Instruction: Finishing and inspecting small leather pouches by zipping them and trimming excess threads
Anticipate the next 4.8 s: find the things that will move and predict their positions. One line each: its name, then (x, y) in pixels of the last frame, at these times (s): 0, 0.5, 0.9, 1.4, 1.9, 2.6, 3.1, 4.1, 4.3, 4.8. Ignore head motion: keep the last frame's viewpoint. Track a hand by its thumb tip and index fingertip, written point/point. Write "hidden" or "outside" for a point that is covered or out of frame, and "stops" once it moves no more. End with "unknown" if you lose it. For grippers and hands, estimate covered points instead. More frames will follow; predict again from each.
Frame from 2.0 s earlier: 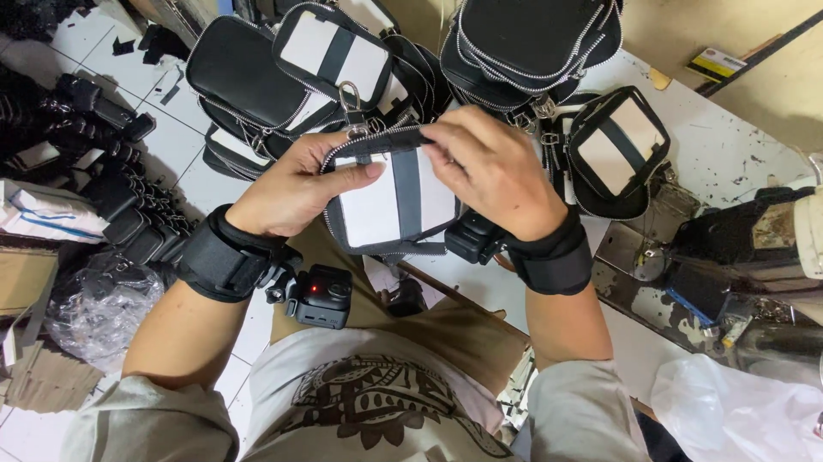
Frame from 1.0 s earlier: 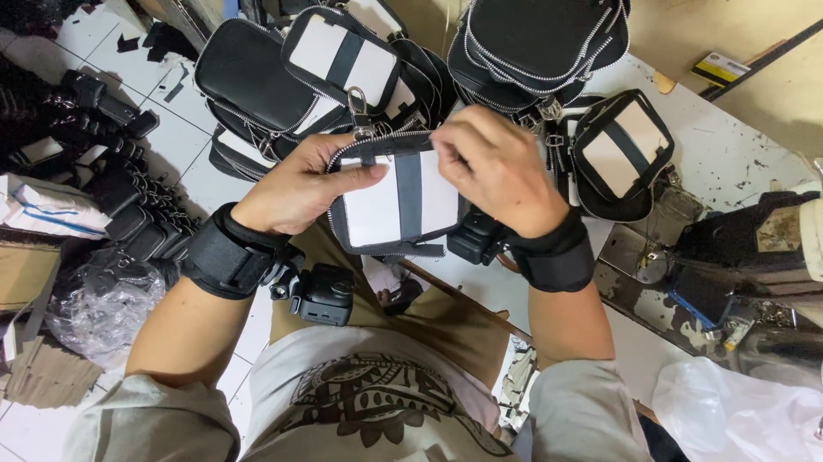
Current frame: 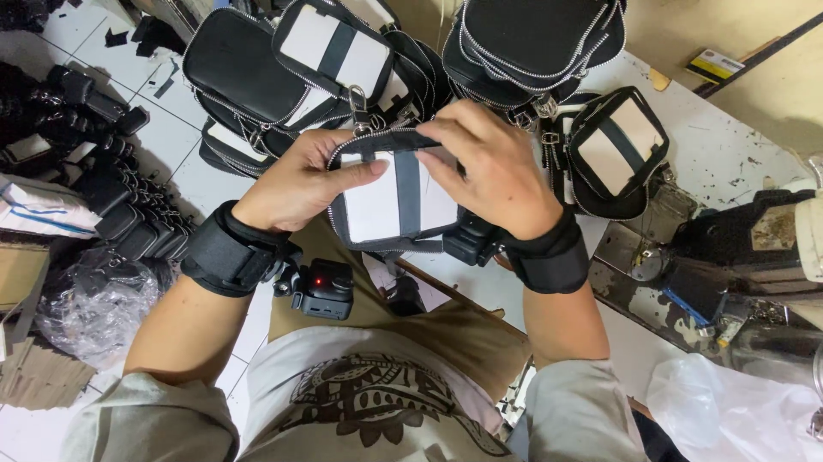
left hand: (385, 170)/(398, 159) (406, 169)/(404, 164) (404, 173)/(403, 165) (398, 173)/(400, 166) stops
right hand: (420, 154)/(425, 126) (429, 139)/(410, 119) (418, 157)/(411, 144) (417, 149)/(419, 153) (425, 150)/(421, 153) (411, 153)/(410, 160) (411, 152)/(407, 152) (417, 154)/(413, 153) (410, 157)/(408, 151) (423, 152)/(421, 151)

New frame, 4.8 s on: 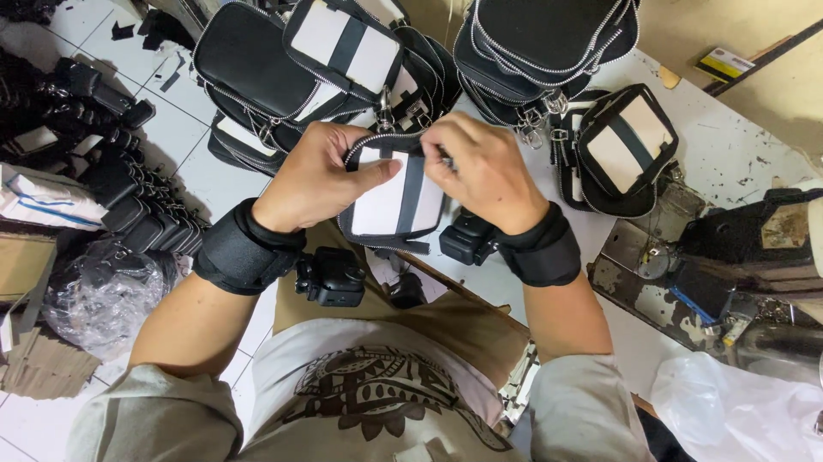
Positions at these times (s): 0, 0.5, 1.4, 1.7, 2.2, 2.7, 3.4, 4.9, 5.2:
black and white zippered pouch panel: (392, 191) (396, 191) (542, 39) outside (556, 22) stops
black and white zippered pouch panel: (628, 139) (628, 139) (628, 139) (628, 139) (628, 139) (628, 132) (694, 136) (419, 204) (419, 204)
right hand: (431, 147)/(429, 146) (449, 139)/(443, 132) (711, 88)/(707, 89) (733, 87)/(731, 93) (781, 108)/(706, 144) (593, 139)/(627, 133) (725, 160)/(737, 161) (442, 179)/(451, 156) (460, 172)/(454, 165)

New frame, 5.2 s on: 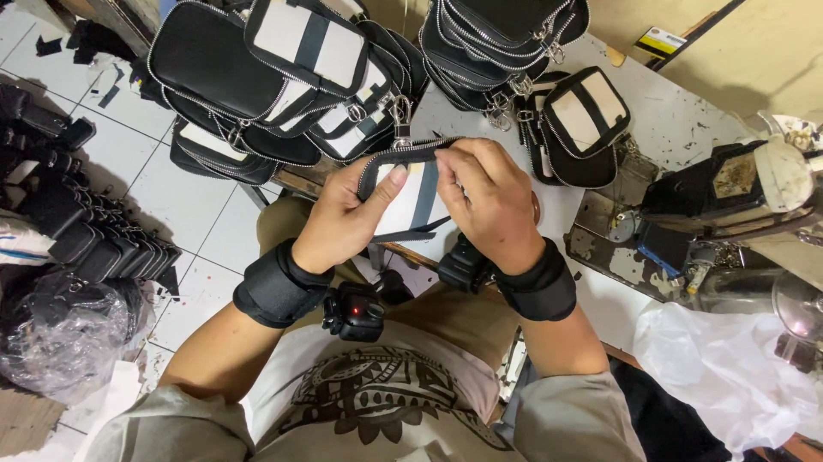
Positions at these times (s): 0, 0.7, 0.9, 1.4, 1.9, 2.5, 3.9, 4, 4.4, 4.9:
black and white zippered pouch panel: (406, 193) (403, 197) (400, 195) (397, 189) (392, 183) (396, 192) (384, 204) stops
left hand: (403, 169)/(414, 167) (399, 167)/(406, 178) (398, 168)/(405, 181) (382, 165)/(391, 180) (387, 169)/(395, 180) (383, 170)/(390, 185) stops
right hand: (444, 158)/(438, 151) (443, 166)/(438, 162) (438, 170)/(432, 168) (439, 180)/(435, 174) (421, 166)/(421, 166) (431, 181)/(409, 179) (420, 159)/(416, 164) (425, 161)/(419, 162) (417, 161)/(414, 166) (425, 164)/(421, 166)

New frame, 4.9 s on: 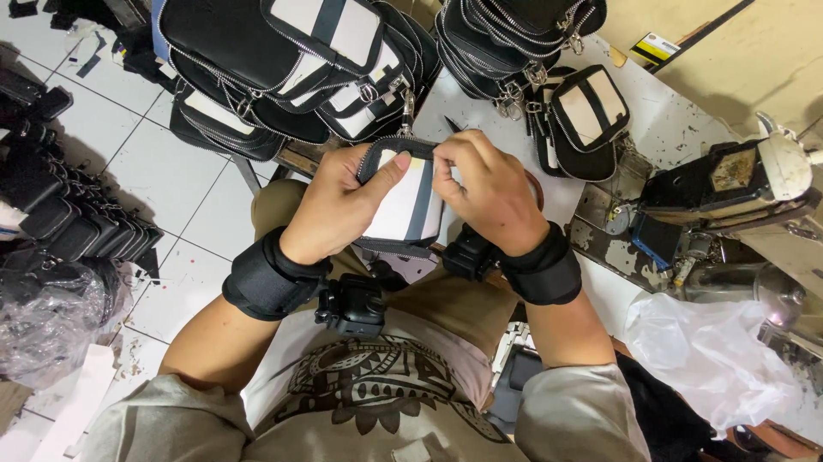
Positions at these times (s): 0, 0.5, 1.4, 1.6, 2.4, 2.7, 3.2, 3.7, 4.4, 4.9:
black and white zippered pouch panel: (400, 194) (401, 198) (405, 197) (403, 197) (410, 189) (415, 192) (413, 189) (405, 192) (405, 199) (401, 218)
left hand: (399, 159)/(405, 177) (409, 159)/(411, 185) (412, 162)/(410, 188) (408, 160)/(413, 182) (397, 148)/(409, 150) (389, 156)/(403, 154) (408, 171)/(405, 155) (404, 171)/(400, 157) (403, 181)/(401, 165) (402, 197)/(399, 187)
right hand: (444, 158)/(440, 159) (449, 153)/(442, 166) (439, 163)/(437, 162) (444, 158)/(444, 167) (468, 155)/(481, 128) (467, 161)/(467, 135) (417, 188)/(408, 183) (453, 160)/(453, 145) (464, 160)/(456, 162) (452, 181)/(452, 186)

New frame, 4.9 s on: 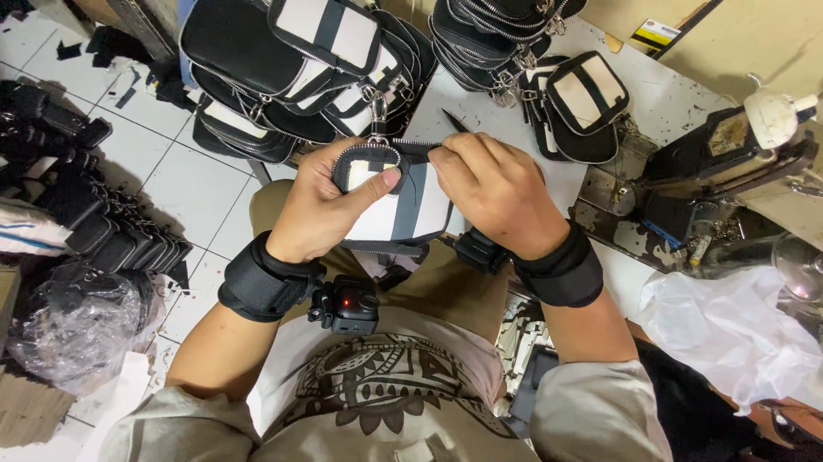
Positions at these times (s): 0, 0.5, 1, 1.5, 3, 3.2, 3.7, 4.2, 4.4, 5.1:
black and white zippered pouch panel: (393, 194) (404, 228) (429, 229) (412, 180) (350, 55) (355, 57) (345, 58) (358, 69) (363, 71) (389, 90)
scissors with red-brown handles: (484, 157) (484, 157) (484, 157) (484, 157) (485, 164) (489, 161) (486, 161) (469, 158) (471, 158) (506, 164)
left hand: (393, 175)/(390, 165) (408, 200)/(404, 190) (431, 200)/(426, 192) (409, 153)/(406, 142) (353, 109)/(344, 89) (348, 105)/(339, 88) (341, 100)/(330, 85) (355, 101)/(343, 92) (358, 104)/(347, 97) (378, 121)/(370, 102)
right hand: (438, 153)/(439, 158) (454, 189)/(454, 190) (490, 190)/(484, 191) (490, 134)/(490, 123) (513, 196)/(509, 160) (513, 200)/(499, 159) (489, 189)/(484, 146) (476, 180)/(464, 144) (481, 179)/(469, 145) (513, 196)/(511, 163)

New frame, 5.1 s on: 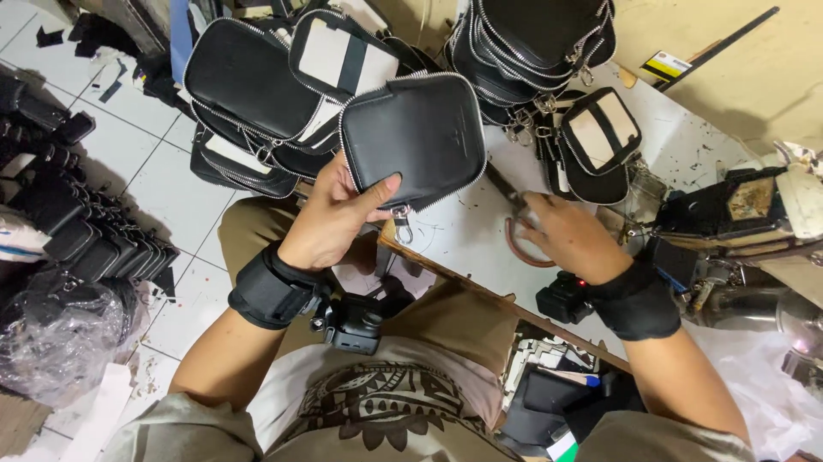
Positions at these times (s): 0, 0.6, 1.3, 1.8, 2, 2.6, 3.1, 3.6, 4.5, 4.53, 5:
black and white zippered pouch panel: (411, 141) (438, 160) (427, 87) (422, 89) (423, 93) (416, 98) (418, 107) (410, 115) (413, 117) (413, 117) (437, 179)
left hand: (399, 173)/(390, 150) (360, 130)/(379, 160) (400, 130)/(405, 118) (407, 133)/(411, 117) (409, 135)/(411, 116) (412, 137)/(410, 140) (415, 140)/(404, 149) (412, 137)/(407, 147) (412, 136)/(408, 148) (412, 136)/(407, 148) (439, 140)/(428, 157)
right hand: (524, 234)/(523, 201) (513, 167)/(493, 150) (491, 99)/(516, 61) (439, 154)/(438, 151) (438, 157)/(440, 156) (439, 159)/(433, 158) (435, 164)/(437, 167) (429, 171)/(428, 169) (437, 162)/(435, 165) (442, 160)/(440, 161) (454, 157)/(466, 125)

